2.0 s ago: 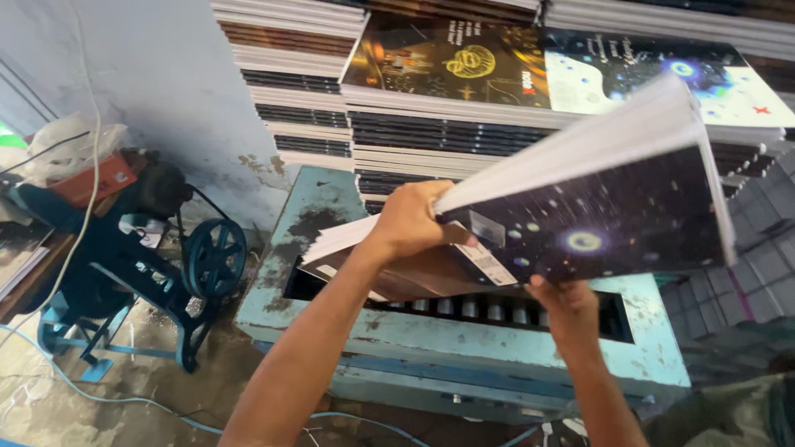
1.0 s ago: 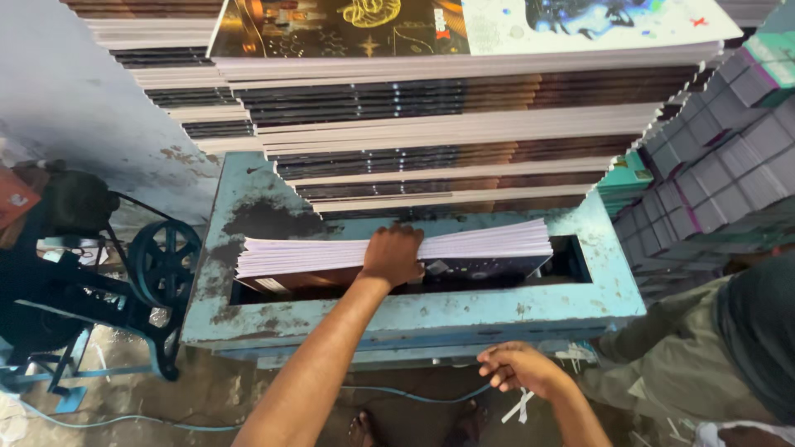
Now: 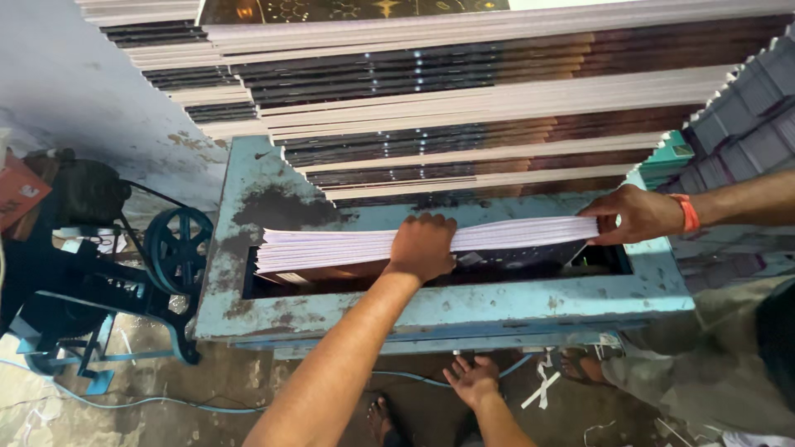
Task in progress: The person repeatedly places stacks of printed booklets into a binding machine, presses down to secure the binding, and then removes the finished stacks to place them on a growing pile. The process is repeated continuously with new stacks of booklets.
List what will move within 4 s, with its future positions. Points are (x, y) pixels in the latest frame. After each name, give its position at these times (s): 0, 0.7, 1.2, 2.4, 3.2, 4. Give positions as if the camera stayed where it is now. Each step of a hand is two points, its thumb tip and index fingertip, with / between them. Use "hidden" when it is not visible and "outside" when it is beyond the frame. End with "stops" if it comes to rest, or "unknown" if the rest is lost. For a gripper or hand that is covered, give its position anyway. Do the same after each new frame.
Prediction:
right hand: (477, 353)/(463, 352) (480, 353)/(468, 348) (414, 380)/(383, 369) (465, 268)/(478, 236) stops

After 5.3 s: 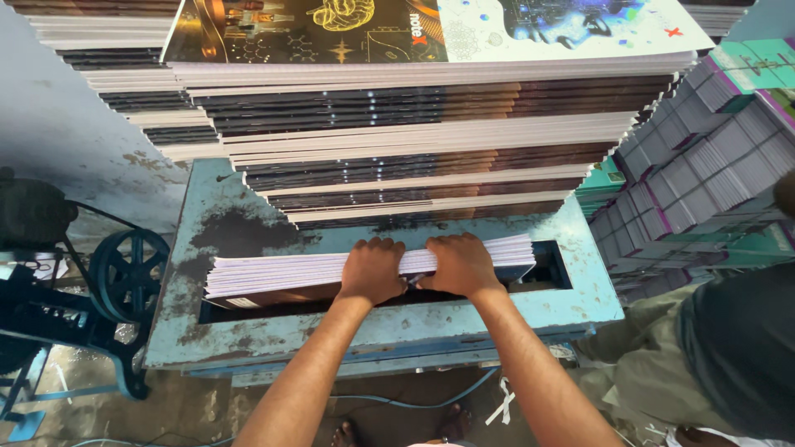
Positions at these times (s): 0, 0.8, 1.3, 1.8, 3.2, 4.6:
left hand: (400, 283)/(397, 259) (410, 284)/(403, 246) (408, 283)/(397, 259) (407, 283)/(396, 232) (403, 288)/(382, 248) (399, 286)/(379, 254)

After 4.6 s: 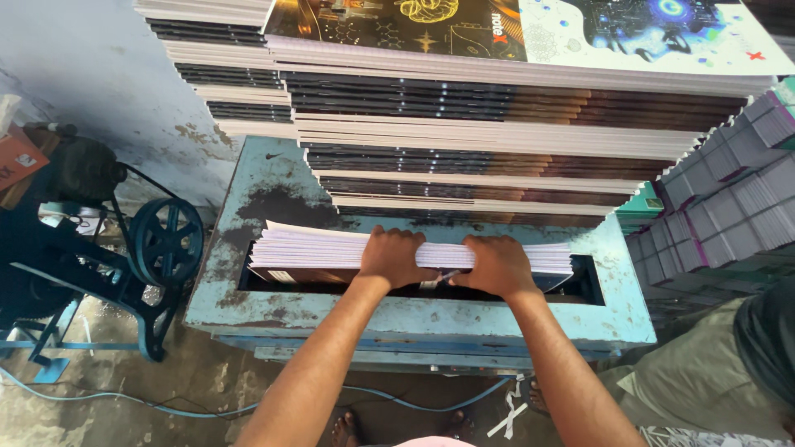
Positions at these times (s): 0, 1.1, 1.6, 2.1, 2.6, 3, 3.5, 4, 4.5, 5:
stack of printed booklets: (412, 258) (413, 259) (413, 258) (414, 259) (413, 260) (419, 260) (511, 243) (584, 291) (569, 290) (548, 311)
left hand: (435, 279)/(418, 245) (435, 277)/(417, 246) (435, 278)/(417, 245) (437, 279)/(422, 223) (402, 287)/(398, 222) (400, 282)/(385, 252) (484, 268)/(462, 237) (570, 291)/(564, 275) (574, 297)/(572, 278) (598, 333)/(584, 275)
right hand: (453, 282)/(466, 252) (454, 281)/(468, 252) (454, 281)/(468, 251) (455, 282)/(468, 255) (454, 283)/(470, 253) (459, 284)/(471, 253) (568, 266)/(589, 231) (652, 294)/(653, 249) (628, 211)/(640, 177) (521, 105)/(510, 31)

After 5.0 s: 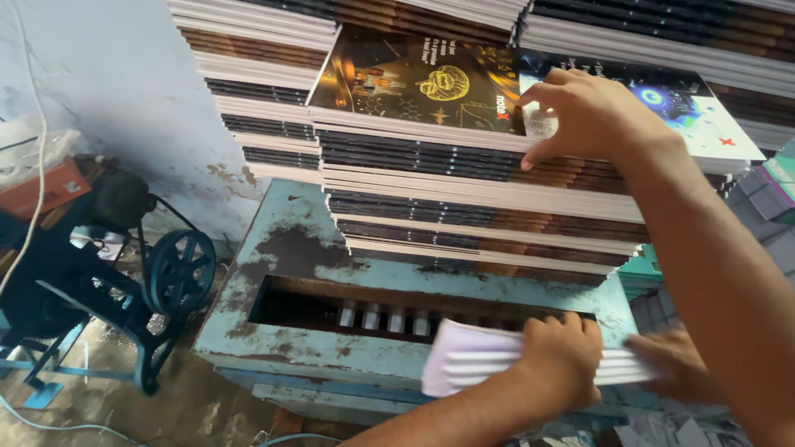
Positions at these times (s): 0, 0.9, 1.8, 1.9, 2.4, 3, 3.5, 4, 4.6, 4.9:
stack of booklets with gold and blue covers: (522, 99) (537, 90) (538, 117) (538, 121) (538, 121) (543, 120) (546, 186) (463, 293) (436, 316) (436, 314)
left hand: (595, 391)/(583, 330) (469, 157)/(459, 140) (540, 140)/(537, 137) (534, 147)/(534, 144) (518, 129)/(529, 101) (491, 125)/(505, 119) (477, 177)/(496, 174) (434, 300)/(431, 279) (423, 334)/(425, 305) (424, 341)/(424, 298)
right hand: (525, 168)/(517, 105) (532, 139)/(514, 64) (539, 153)/(578, 84) (539, 156)/(568, 88) (568, 146)/(556, 122) (588, 148)/(602, 95) (635, 217)/(647, 172) (501, 312)/(508, 280) (471, 320)/(475, 286) (489, 187)/(517, 133)

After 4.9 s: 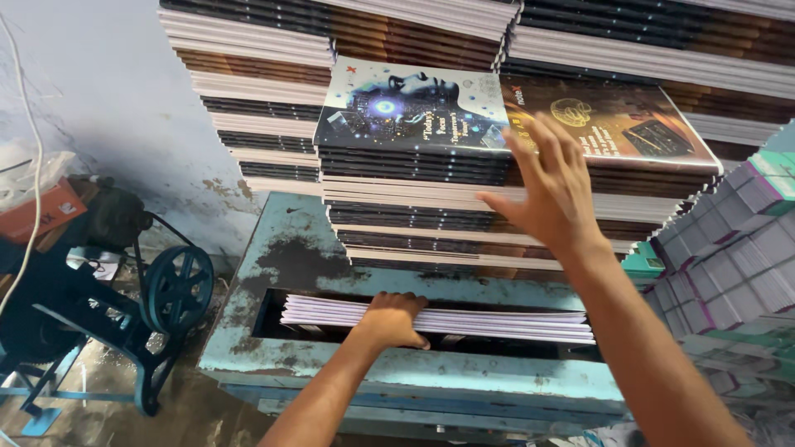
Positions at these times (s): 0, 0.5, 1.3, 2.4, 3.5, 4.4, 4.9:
stack of booklets with gold and blue covers: (437, 322) (440, 343) stops
thin stack of booklets with blue and gold covers: (507, 117) (491, 157) (318, 48) (539, 164) (630, 188) (503, 292) (433, 322)
left hand: (427, 349)/(424, 305) (436, 291)/(425, 293) (388, 270)/(365, 249) (376, 255)/(395, 251) (458, 298)/(454, 283) (355, 303)/(356, 285) (281, 288)/(293, 262)
right hand: (484, 195)/(509, 143) (472, 191)/(479, 172) (416, 67)/(398, 8) (612, 198)/(585, 174) (669, 237)/(655, 195) (669, 336)/(734, 339) (516, 352)/(521, 282)

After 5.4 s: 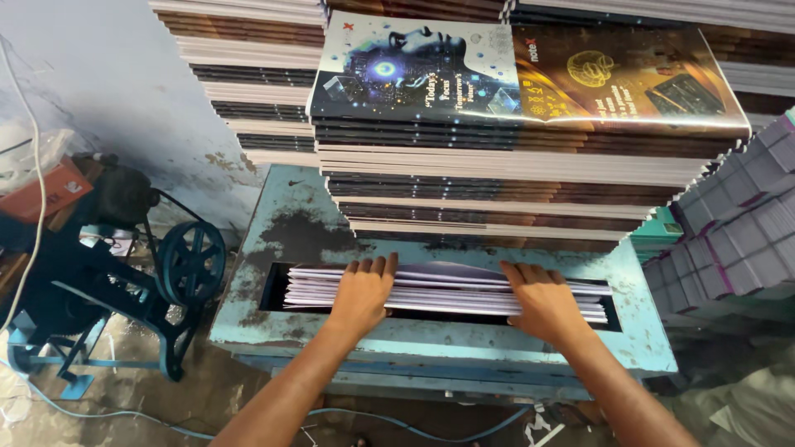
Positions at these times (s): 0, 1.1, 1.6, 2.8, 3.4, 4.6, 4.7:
stack of booklets with gold and blue covers: (445, 302) (472, 283) (471, 286) (436, 280) (434, 284) (428, 277) (427, 274)
thin stack of booklets with blue and gold covers: (445, 281) (471, 271) (469, 276) (426, 274) stops
left hand: (385, 307)/(389, 255) (355, 298)/(337, 242) (333, 287)/(339, 259) (421, 296)/(410, 273) stops
right hand: (513, 321)/(504, 261) (585, 311)/(597, 263) (605, 309)/(602, 271) (567, 305)/(559, 281) (590, 322)/(614, 296) (478, 396)/(463, 398) (478, 396)/(463, 397)

